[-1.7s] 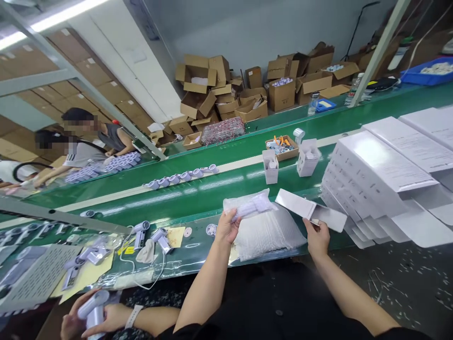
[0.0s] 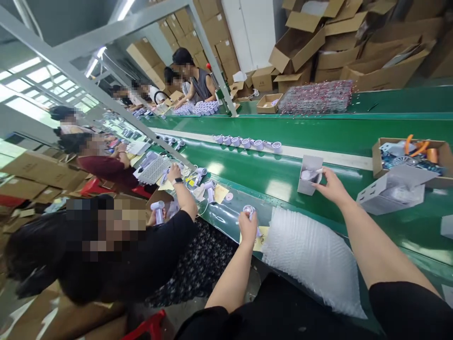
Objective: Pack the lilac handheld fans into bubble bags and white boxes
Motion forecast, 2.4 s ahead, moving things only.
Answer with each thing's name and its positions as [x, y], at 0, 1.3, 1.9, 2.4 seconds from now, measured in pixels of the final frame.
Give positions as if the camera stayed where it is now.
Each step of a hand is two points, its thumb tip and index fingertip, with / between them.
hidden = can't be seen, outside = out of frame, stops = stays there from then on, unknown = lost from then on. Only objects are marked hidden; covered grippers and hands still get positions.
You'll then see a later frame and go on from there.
lilac handheld fan: [309, 176] [364, 201] stops
clear bubble bag: [309, 174] [359, 194] stops
small white box: [309, 179] [362, 207] stops
lilac handheld fan: [250, 216] outside outside outside
clear bubble bag: hidden [351, 276] [391, 307] [397, 292]
left hand: [259, 212]/[256, 212] [350, 296]/[348, 295] [368, 290]/[366, 289] outside
right hand: [312, 183]/[315, 170] outside outside/[396, 331] outside

